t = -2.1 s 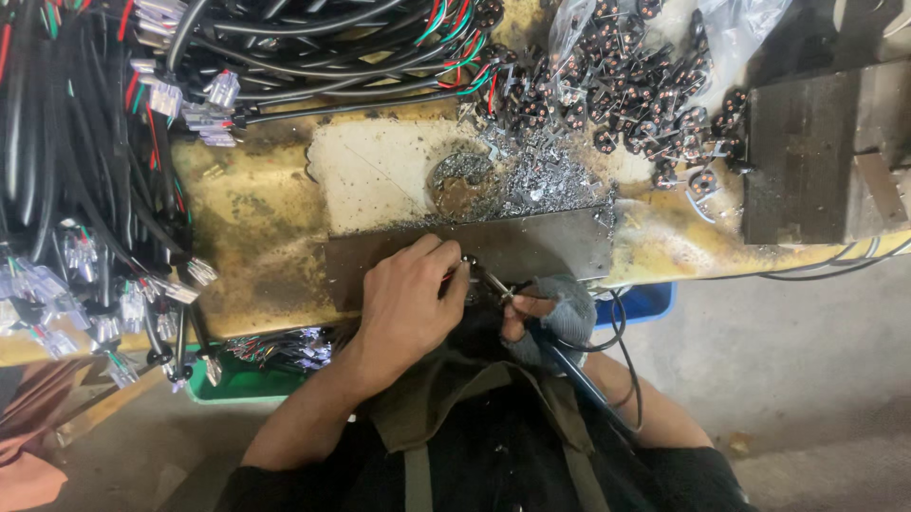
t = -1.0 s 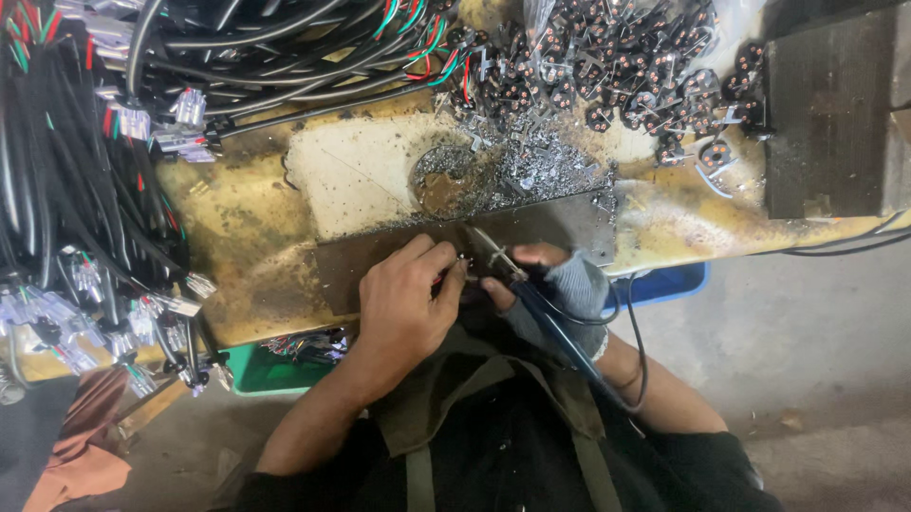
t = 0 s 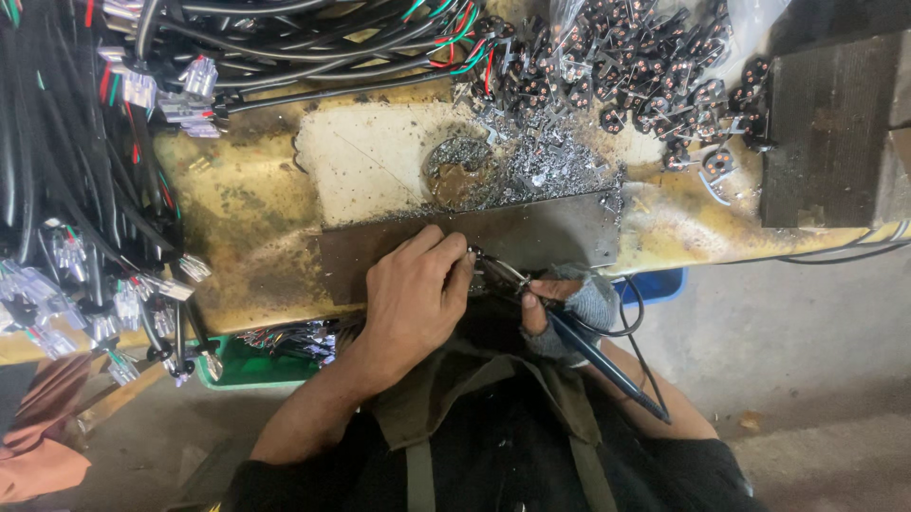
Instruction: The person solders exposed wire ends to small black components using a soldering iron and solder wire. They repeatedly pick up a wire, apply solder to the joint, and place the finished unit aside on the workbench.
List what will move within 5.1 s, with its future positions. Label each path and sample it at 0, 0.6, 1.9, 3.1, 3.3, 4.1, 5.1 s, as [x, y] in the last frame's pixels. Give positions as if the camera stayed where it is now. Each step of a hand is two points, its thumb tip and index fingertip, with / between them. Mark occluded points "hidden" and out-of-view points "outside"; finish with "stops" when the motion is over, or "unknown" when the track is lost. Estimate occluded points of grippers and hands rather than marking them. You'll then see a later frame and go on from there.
blue-handled soldering iron: [567, 331] [562, 336] [563, 302] [543, 293] [545, 287] [535, 290] [543, 280]
black cable with colored wires and clear terminals: hidden hidden hidden hidden hidden [452, 261] [398, 61]
left hand: [469, 256]/[459, 258] [471, 254]/[459, 259] [472, 253]/[460, 253] [469, 254]/[456, 253] [473, 252]/[458, 254] [453, 273]/[427, 246] [140, 168]/[137, 184]
right hand: [522, 283]/[527, 287] [523, 297]/[530, 292] [530, 278]/[550, 259] [490, 256]/[525, 237] [489, 248]/[527, 227] [489, 247]/[523, 231] [489, 238]/[532, 223]

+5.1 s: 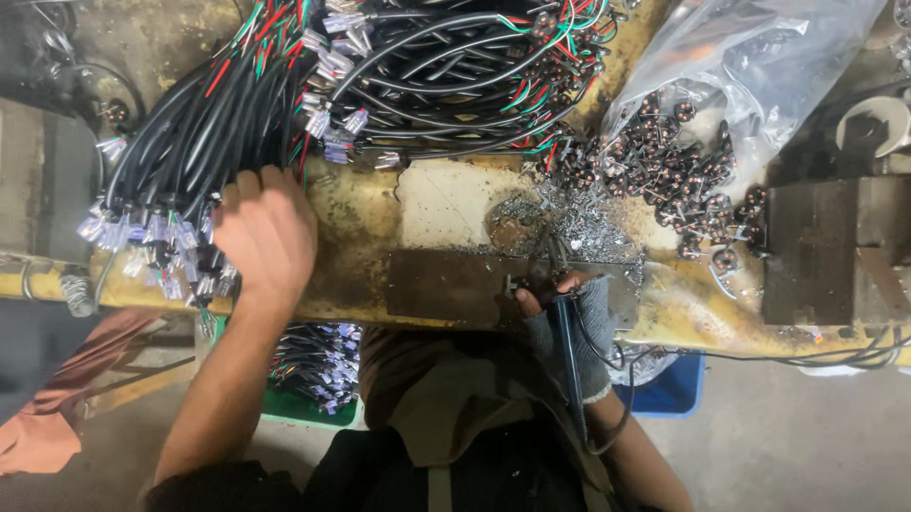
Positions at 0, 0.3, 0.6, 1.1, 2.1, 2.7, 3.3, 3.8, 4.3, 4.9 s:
blue-handled soldering iron: [565, 338] [577, 336] [647, 342] [603, 342] [581, 350] [546, 348] [571, 389] [590, 389] [580, 400] [571, 408]
black cable with colored wires and clear terminals: [263, 156] [224, 153] [526, 339] [499, 309] [470, 313] [479, 272] [481, 308] [493, 313] [492, 313] [486, 308]
left hand: [274, 178]/[266, 190] [249, 213]/[258, 211] [488, 373]/[485, 361] [511, 311]/[511, 298] [505, 311]/[499, 299] [499, 265]/[486, 263] [505, 303]/[497, 298] [509, 309]/[498, 306] [511, 308]/[499, 303] [508, 301]/[494, 299]
right hand: [523, 293]/[563, 286] [534, 303]/[555, 292] [586, 287]/[631, 280] [538, 310]/[582, 290] [526, 310]/[570, 292] [513, 317]/[537, 299] [541, 346]/[556, 344] [565, 342]/[574, 334] [545, 352]/[558, 354] [539, 362]/[551, 356]

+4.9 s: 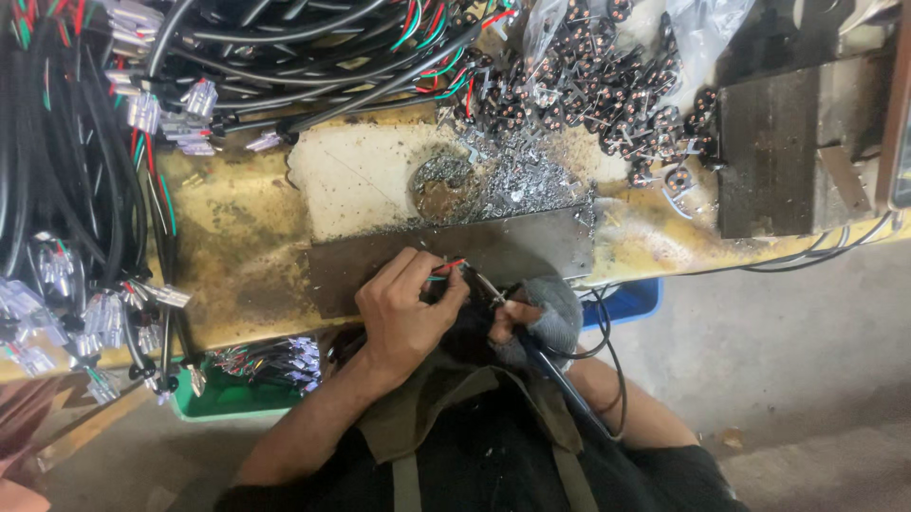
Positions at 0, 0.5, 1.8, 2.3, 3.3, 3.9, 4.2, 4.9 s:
blue-handled soldering iron: [542, 360] [487, 313] [504, 302] [532, 298] [559, 283] [547, 283] [543, 289] [550, 290]
black cable with colored wires and clear terminals: [434, 283] [424, 277] [405, 289] [434, 286] [433, 302] [446, 284] stops
left hand: [456, 270]/[440, 272] [436, 270]/[430, 269] [433, 280]/[428, 270] [454, 273]/[450, 264] [215, 322]/[220, 317] [396, 386]/[361, 375] outside/[563, 467] [563, 438]/[581, 416]
right hand: [502, 319]/[514, 312] [454, 287]/[458, 268] [441, 269]/[457, 268] [471, 264]/[497, 249] [486, 254]/[522, 229] [487, 254]/[528, 230] [481, 257]/[526, 233] [488, 268]/[527, 241]

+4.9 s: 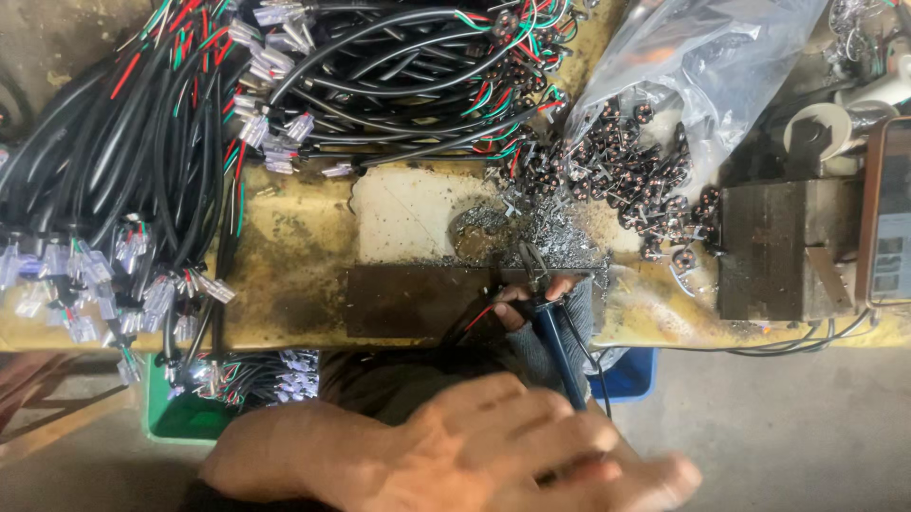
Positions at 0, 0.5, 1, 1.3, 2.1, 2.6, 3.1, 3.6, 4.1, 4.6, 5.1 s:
blue-handled soldering iron: [557, 347] [558, 354] [542, 350] [533, 353] [500, 358] [512, 353] [513, 356] [562, 385] [560, 386] [546, 395] [565, 379]
black cable with colored wires and clear terminals: [461, 330] [481, 313] [465, 313] [443, 294] [437, 329] [441, 323] stops
left hand: [574, 471]/[594, 450] [492, 322]/[486, 310] [481, 310]/[474, 306] [459, 269]/[444, 278] [455, 322]/[454, 314] [451, 317]/[447, 313] [454, 316]/[447, 311] [462, 315]/[448, 316] [464, 316]/[450, 315] [464, 314]/[446, 315] [462, 310]/[446, 309]
right hand: [500, 317]/[540, 298] [502, 317]/[548, 298] [490, 309]/[525, 295] [478, 311]/[489, 312] [497, 305]/[488, 307] [473, 333]/[488, 306] [476, 331]/[486, 307] [516, 332]/[525, 327] [510, 343]/[520, 333] [510, 345]/[518, 341] [512, 331]/[521, 325]

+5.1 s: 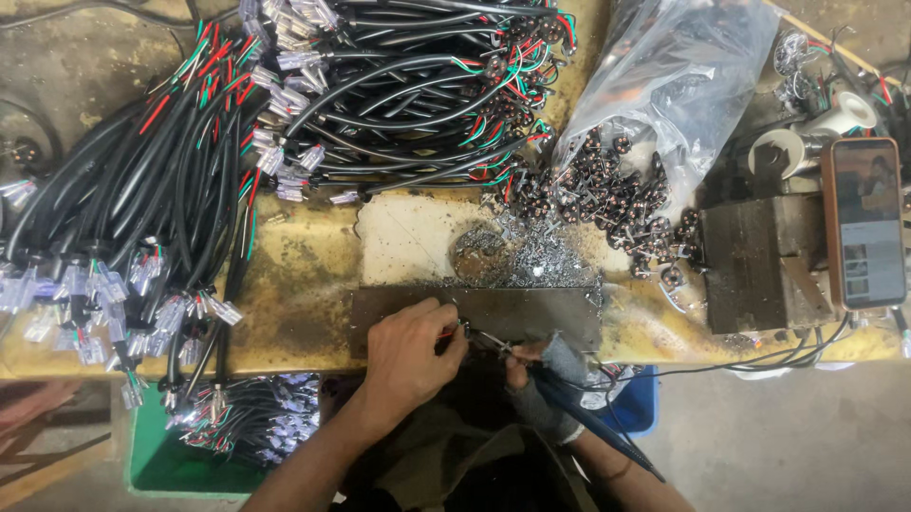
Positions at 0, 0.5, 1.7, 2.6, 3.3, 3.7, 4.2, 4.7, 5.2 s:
blue-handled soldering iron: [567, 401] [557, 402] [628, 345] [582, 350] [597, 328] [543, 349] [529, 356] [551, 314] [567, 340]
black cable with colored wires and clear terminals: [447, 340] [447, 339] [450, 341] [450, 339] [471, 340] [469, 337] [447, 337] hidden hidden
small round black component: [465, 327] [465, 327] [465, 327] [465, 327] [465, 327] [488, 329] [489, 330] hidden hidden
left hand: [462, 332]/[447, 332] [461, 332]/[445, 332] [463, 333]/[451, 332] [464, 328]/[452, 329] [483, 333]/[470, 334] [480, 333]/[468, 332] [464, 349]/[438, 308] [603, 444]/[649, 413] [566, 473]/[596, 441]
right hand: [512, 355]/[521, 348] [504, 372]/[514, 358] [577, 289]/[591, 280] [576, 331]/[594, 297] [558, 304]/[592, 280] [494, 324]/[527, 304] [489, 329]/[519, 310] [499, 326]/[532, 307] [513, 328]/[545, 308]

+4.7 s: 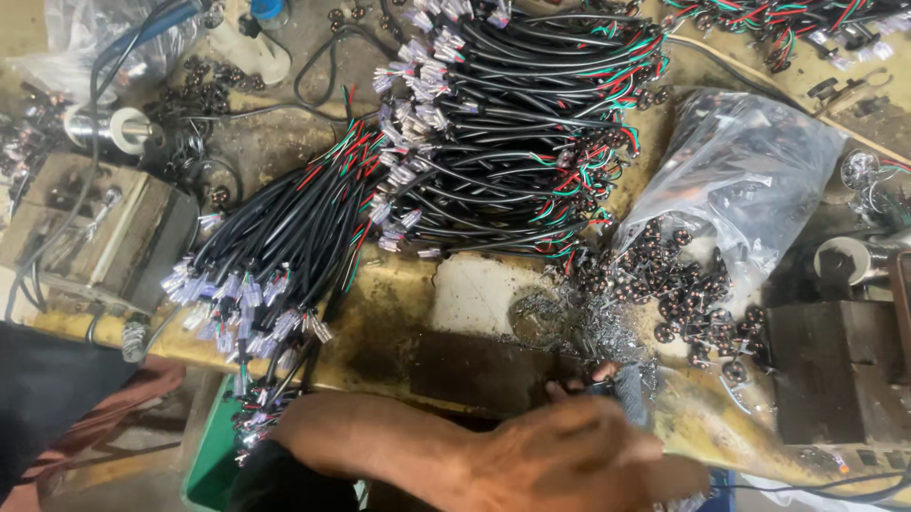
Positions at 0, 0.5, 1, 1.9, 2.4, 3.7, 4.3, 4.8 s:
blue-handled soldering iron: [604, 393] [619, 423] [601, 432] [607, 425] [609, 428] [611, 426] [606, 446] [605, 446]
black cable with colored wires and clear terminals: hidden hidden hidden hidden hidden [404, 345] [519, 416] [499, 403]
bunch of black cables with clear terminals: hidden hidden [270, 410] [267, 363] [330, 307] hidden hidden hidden
left hand: [636, 508]/[682, 478] outside [344, 398]/[313, 400] [280, 375]/[241, 356] [328, 341]/[310, 324] [406, 348]/[399, 343] [528, 426]/[512, 417] [506, 410]/[526, 388]
right hand: [549, 396]/[585, 383] [563, 401]/[598, 387] [559, 393]/[593, 379] [563, 391]/[598, 377] [566, 387]/[600, 375] [568, 390]/[601, 376] [542, 415]/[577, 390] [550, 414]/[589, 397]

